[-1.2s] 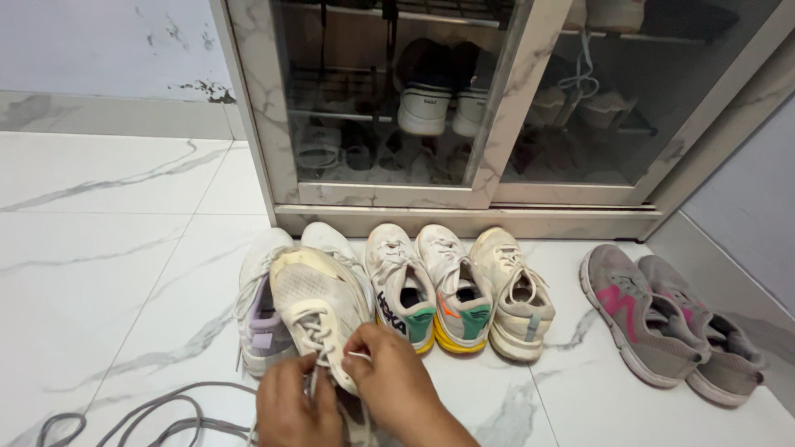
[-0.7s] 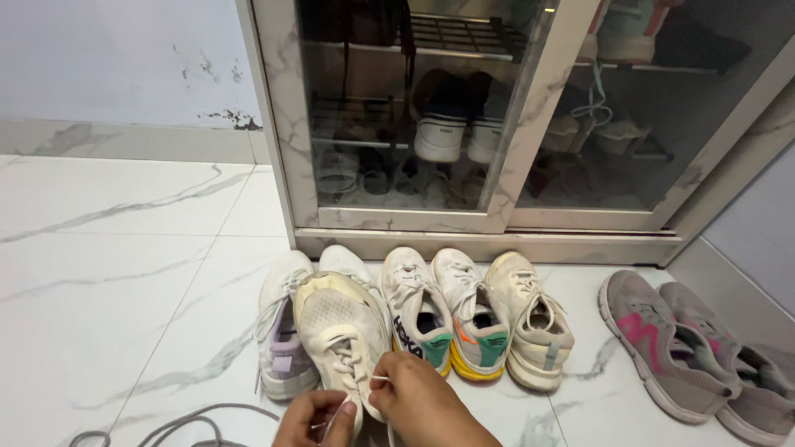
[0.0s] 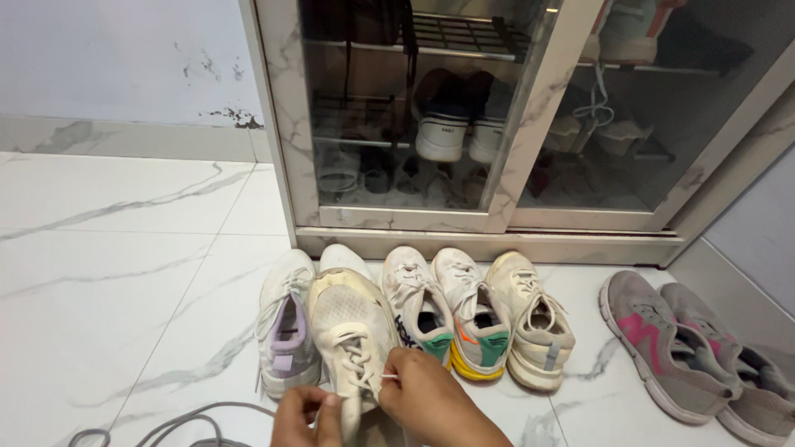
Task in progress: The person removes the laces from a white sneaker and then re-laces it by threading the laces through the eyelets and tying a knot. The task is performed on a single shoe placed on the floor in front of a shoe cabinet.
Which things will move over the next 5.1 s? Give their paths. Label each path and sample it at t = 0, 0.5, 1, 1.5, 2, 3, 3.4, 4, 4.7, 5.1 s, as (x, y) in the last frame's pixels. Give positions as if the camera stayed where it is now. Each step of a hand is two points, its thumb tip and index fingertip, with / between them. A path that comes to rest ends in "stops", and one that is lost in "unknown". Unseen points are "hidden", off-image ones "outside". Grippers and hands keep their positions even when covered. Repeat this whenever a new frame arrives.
white shoelace: (360, 370) (354, 366) (344, 376) (343, 375) (344, 376) (348, 381) stops
left hand: (330, 394)/(323, 398) (382, 414)/(346, 393) (346, 407)/(332, 400) (338, 410)/(329, 410) (329, 403)/(333, 411) (339, 418)/(336, 411) (334, 413)/(335, 407) (350, 412)/(346, 410) (344, 410)/(340, 409) (339, 404)/(342, 405)
right hand: (387, 388)/(391, 381) (375, 381)/(362, 377) (354, 409)/(352, 393) (354, 412)/(356, 410) (352, 413)/(356, 404) (358, 417)/(359, 404) (358, 421)/(359, 404) (364, 426)/(371, 409) (361, 409)/(364, 410) (362, 400)/(366, 390)

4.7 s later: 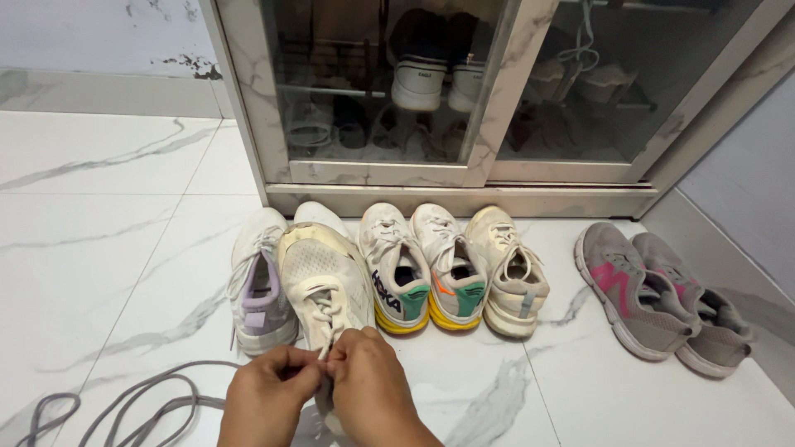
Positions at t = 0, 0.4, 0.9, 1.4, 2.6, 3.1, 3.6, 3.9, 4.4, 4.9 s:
white shoelace: (325, 340) (327, 336) (292, 353) (327, 352) (330, 348) (291, 331) (275, 347) (320, 331) (333, 332) (330, 334)
left hand: (320, 365)/(317, 365) (315, 360)/(319, 361) (152, 323)/(162, 320) (324, 361)/(310, 357) (323, 357)/(307, 358) (170, 289)/(213, 284) (8, 277)/(5, 242) (259, 319)/(269, 295) (336, 347)/(331, 337) (314, 333)/(318, 333)
right hand: (336, 363)/(339, 364) (336, 354)/(341, 344) (341, 388)/(318, 329) (355, 380)/(323, 334) (352, 364)/(328, 330) (353, 361)/(326, 329) (351, 354)/(327, 328) (349, 362)/(361, 327) (353, 357)/(347, 336) (340, 356)/(345, 339)

